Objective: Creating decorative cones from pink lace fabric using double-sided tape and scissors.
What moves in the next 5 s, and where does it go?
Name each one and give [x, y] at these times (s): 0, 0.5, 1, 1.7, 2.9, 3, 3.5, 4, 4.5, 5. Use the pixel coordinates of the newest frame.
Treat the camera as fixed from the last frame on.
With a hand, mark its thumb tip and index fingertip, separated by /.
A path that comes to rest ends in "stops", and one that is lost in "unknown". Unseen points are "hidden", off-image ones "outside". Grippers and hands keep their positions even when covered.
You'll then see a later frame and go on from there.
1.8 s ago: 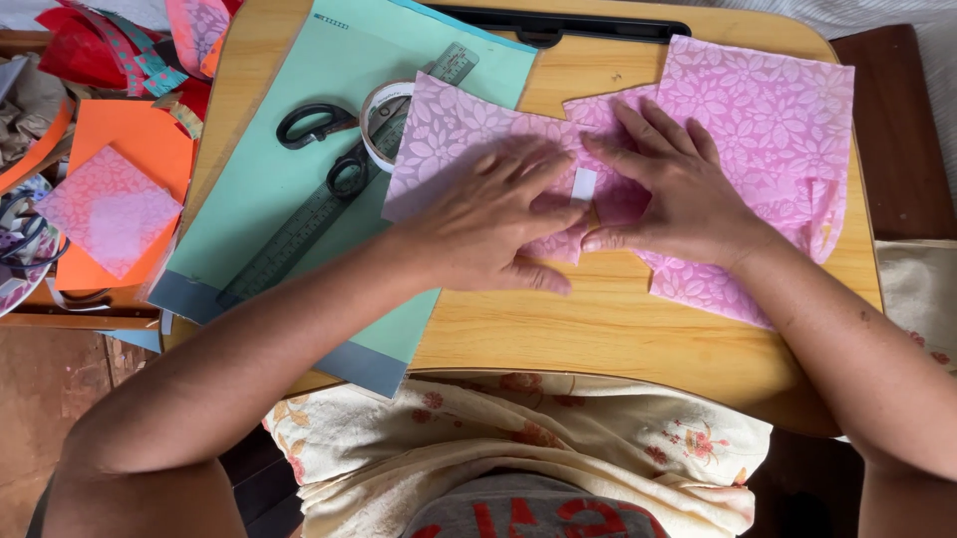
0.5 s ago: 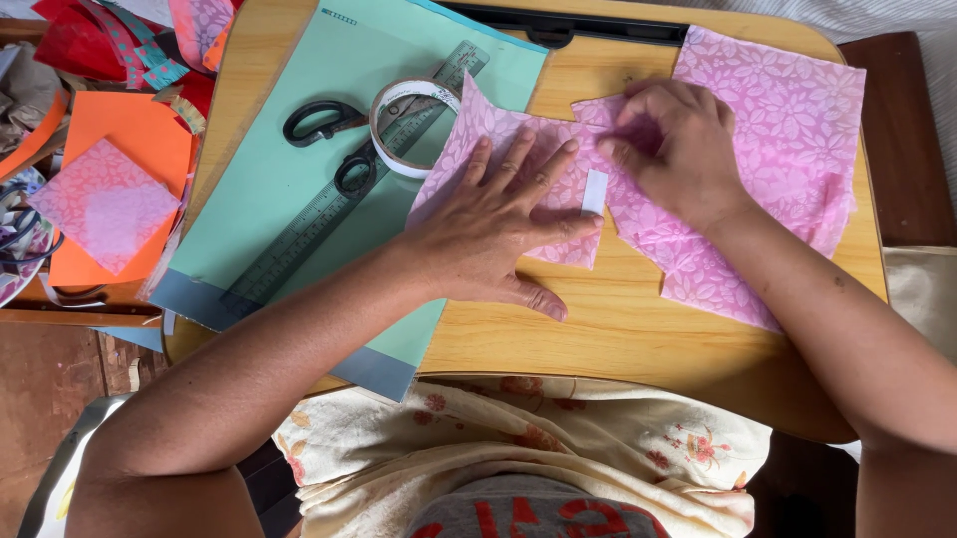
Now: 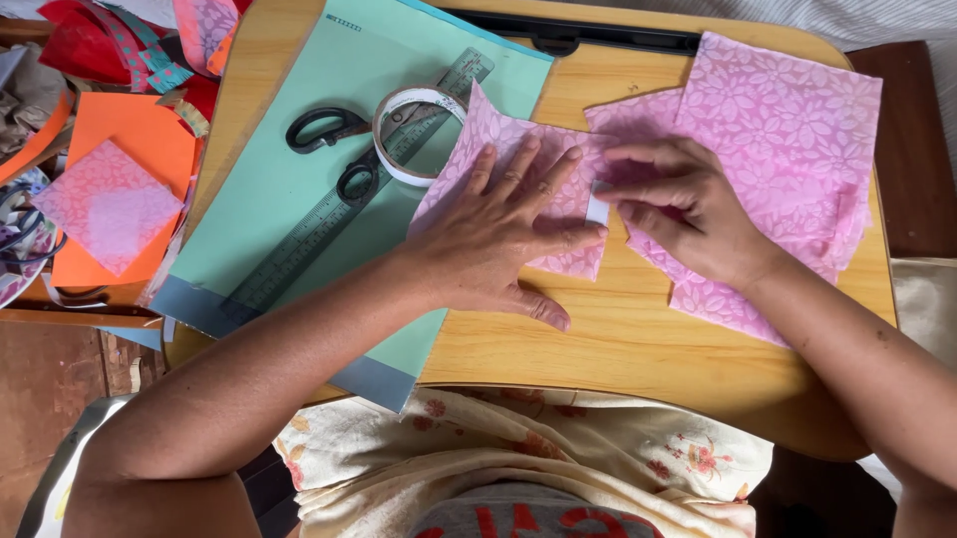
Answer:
white tape backing strip: [598, 205] [599, 204] [600, 205] [602, 203] [600, 200] [601, 202] [598, 212] [604, 176] [619, 189] [596, 198]
left hand: [564, 328]/[606, 228] [562, 330]/[605, 232] [558, 332]/[596, 254] [594, 228]/[613, 189] [584, 231]/[612, 129] [603, 201]/[613, 111] [575, 147]/[581, 127] [584, 121]/[579, 122] [598, 121]/[586, 116] [606, 159]/[571, 141]
right hand: [617, 208]/[598, 193] [593, 205]/[593, 169] [594, 237]/[599, 193] [591, 234]/[613, 168] [600, 225]/[600, 184] [600, 227]/[603, 180] [602, 234]/[590, 195] [626, 208]/[660, 89] [610, 158]/[650, 205] [586, 195]/[580, 197]

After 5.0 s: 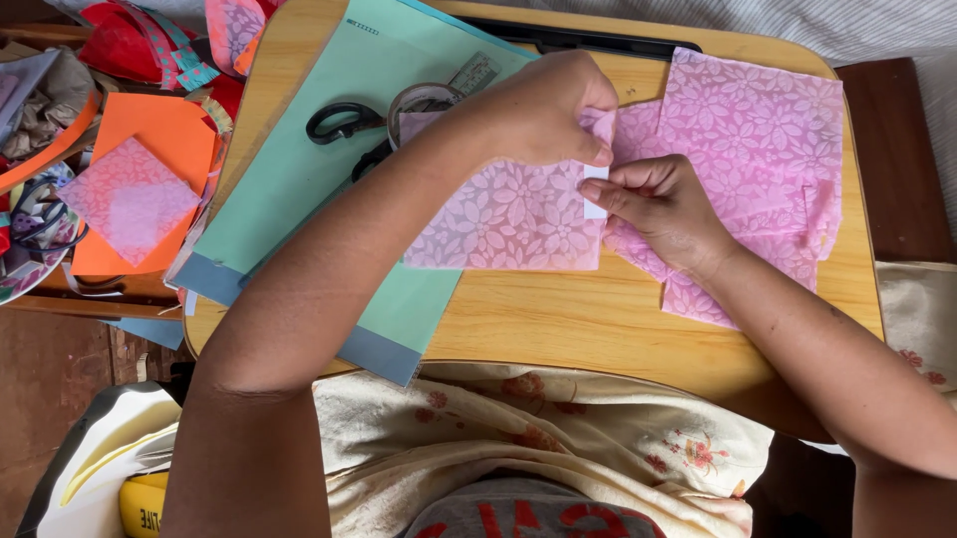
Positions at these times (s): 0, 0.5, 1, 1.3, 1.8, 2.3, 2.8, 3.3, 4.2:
pink lace fabric piece: [505, 191] [505, 191] [500, 184] [491, 177] [493, 187] [493, 190] [491, 192] [493, 193] [491, 215]
white tape backing strip: [595, 193] [590, 175] [590, 154] [591, 168] [596, 186] hidden hidden hidden [578, 179]
left hand: [606, 159]/[573, 141] [596, 151]/[585, 146] [599, 87]/[610, 15] [569, 144]/[557, 163] [565, 164]/[564, 187] [558, 166]/[557, 192] [562, 176]/[553, 201] [562, 181]/[551, 201] [562, 156]/[570, 153]
right hand: [586, 192]/[581, 195] [586, 217]/[578, 191] [588, 204]/[582, 189] [585, 203]/[592, 196] [588, 204]/[593, 206] stops

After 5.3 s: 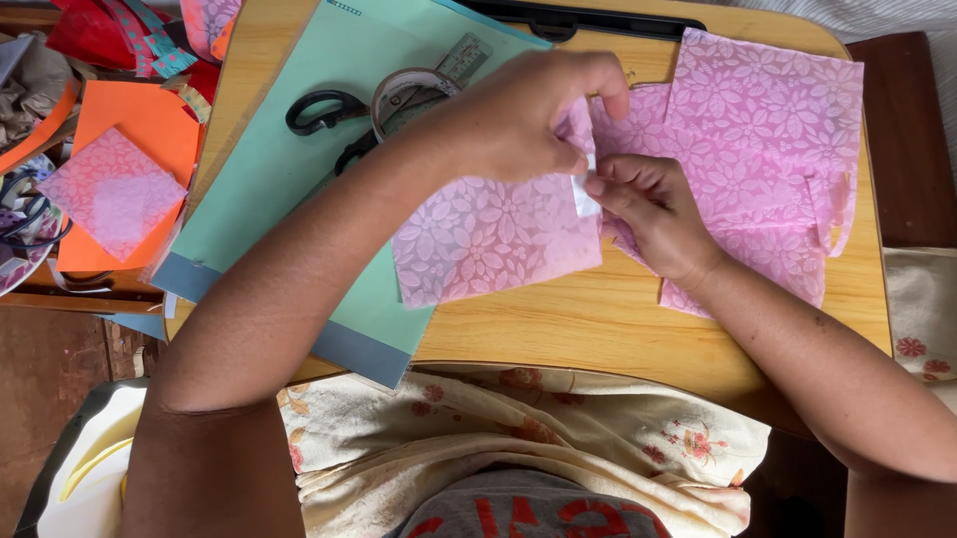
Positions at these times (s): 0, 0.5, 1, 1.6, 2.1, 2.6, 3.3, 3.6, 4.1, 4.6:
white tape backing strip: [585, 187] [578, 178] [581, 182] [591, 175] [593, 165] [589, 175] [581, 167] [591, 196] [577, 168] [587, 186]
left hand: [572, 159]/[615, 122] [570, 156]/[603, 121] [574, 159]/[606, 128] [576, 142]/[622, 116] [590, 128]/[626, 90] [561, 138]/[605, 125] [561, 131]/[594, 107] [572, 148]/[616, 144] [555, 120]/[595, 107] [562, 142]/[608, 131]
right hand: [588, 180]/[613, 216] [570, 206]/[574, 209] [568, 223]/[576, 214] [584, 181]/[601, 212] [589, 175]/[620, 210] [580, 179]/[593, 206] [578, 204]/[568, 199] [592, 176]/[621, 214] [598, 191]/[582, 196] [573, 192]/[583, 214]

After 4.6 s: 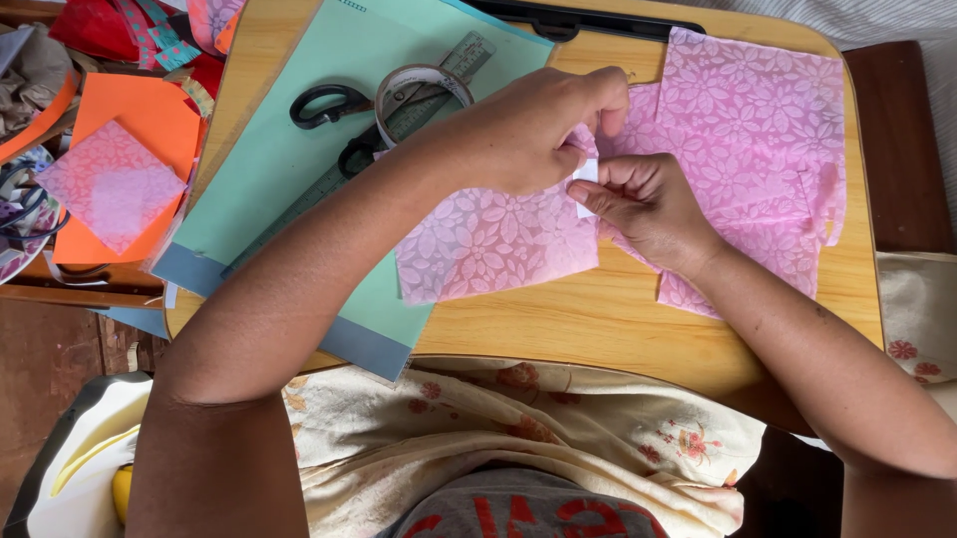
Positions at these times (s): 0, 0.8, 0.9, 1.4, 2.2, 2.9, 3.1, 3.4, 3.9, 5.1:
pink lace fabric piece: [493, 212] [487, 201] [480, 185] [491, 175] [505, 180] [496, 199] [494, 204] [493, 209] stops
white tape backing strip: [585, 185] [575, 177] [571, 163] [593, 152] [598, 159] hidden hidden hidden hidden [584, 184]
left hand: [561, 142]/[606, 131] [565, 138]/[597, 117] [560, 121]/[596, 107] [580, 99]/[586, 96] [578, 157]/[563, 175] [561, 169]/[558, 180] [569, 174]/[558, 182] stops
right hand: [571, 192]/[580, 213] [570, 219]/[552, 184] [576, 213]/[562, 184] [594, 180]/[594, 186] [595, 187]/[584, 190] [587, 194]/[579, 202] stops

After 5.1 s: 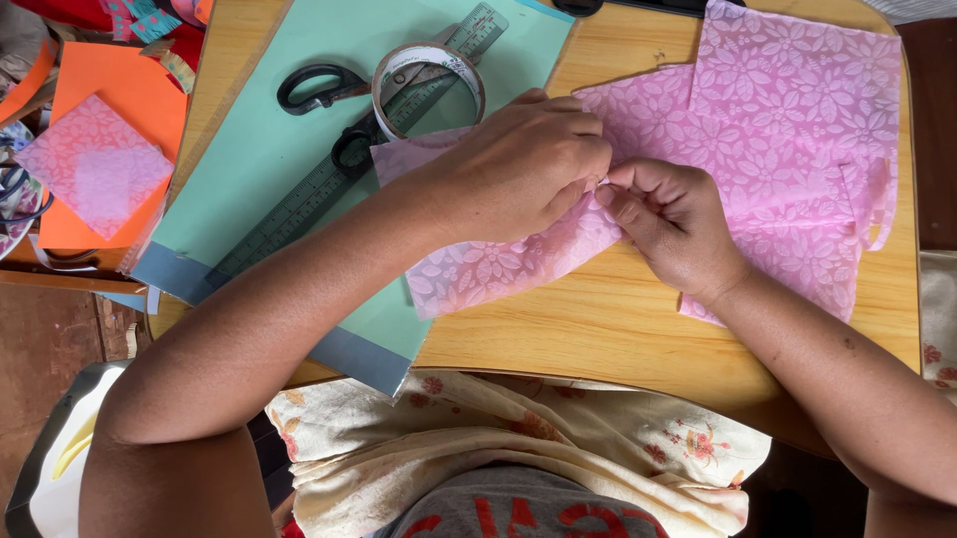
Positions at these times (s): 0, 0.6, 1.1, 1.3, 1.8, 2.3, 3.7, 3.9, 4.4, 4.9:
pink lace fabric piece: [498, 208] [497, 206] [497, 197] [494, 190] [490, 192] [539, 142] [578, 154] [572, 158] [588, 160] [595, 169]
white tape backing strip: [603, 181] [601, 177] [566, 109] [510, 20] [403, 34] hidden hidden hidden [406, 28] [406, 28]
left hand: [580, 174]/[570, 185] [578, 170]/[566, 178] [523, 89]/[512, 95] [462, 1]/[461, 4] [361, 33]/[370, 31] [481, 119]/[469, 108] [497, 57]/[494, 75] [501, 45]/[508, 68] [524, 75]/[479, 56] [526, 100]/[480, 96]
right hand: [600, 191]/[593, 202] [604, 187]/[594, 195] [613, 182]/[605, 192] [613, 185]/[601, 193] [613, 183]/[600, 195] [672, 180]/[651, 151] [689, 115]/[647, 69] [686, 116]/[641, 79] [716, 89]/[670, 60] [704, 105]/[684, 94]

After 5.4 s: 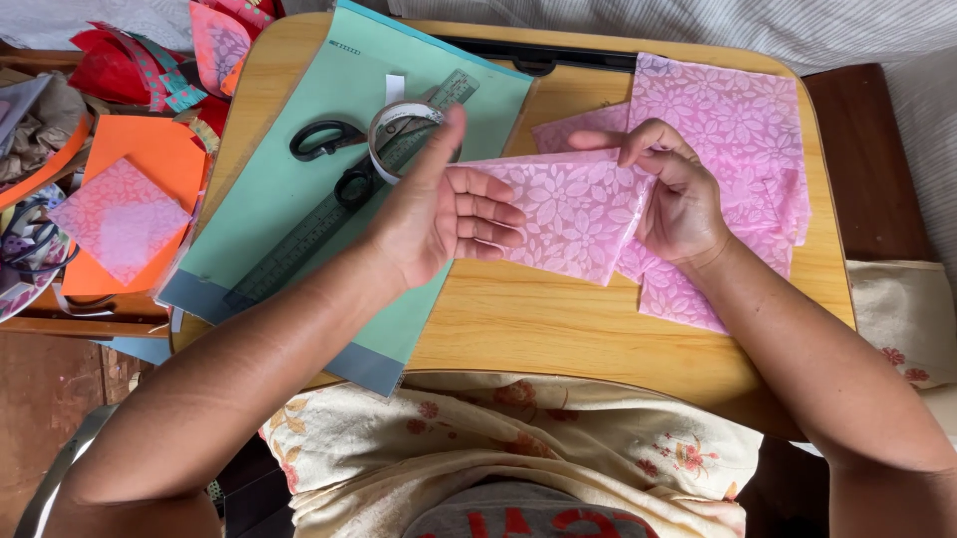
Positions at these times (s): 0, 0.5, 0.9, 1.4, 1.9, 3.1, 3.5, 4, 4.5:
pink lace fabric piece: [556, 209] [552, 199] [560, 203] [565, 210] [563, 213] [568, 223] [564, 197] [566, 183] [567, 189]
left hand: [448, 105]/[509, 195] [513, 150]/[520, 157] [524, 171]/[532, 173] [521, 181]/[540, 188] [524, 186]/[546, 179] [518, 206]/[554, 193] [512, 181]/[537, 176] [507, 169]/[525, 169] [512, 184]/[539, 175]
right hand: [636, 152]/[627, 158] [633, 152]/[626, 135] [649, 161]/[632, 154] [655, 178]/[645, 169] [653, 189]/[642, 179] [660, 201]/[638, 185] [650, 136]/[630, 128] [649, 150]/[610, 96] [657, 143]/[615, 117]

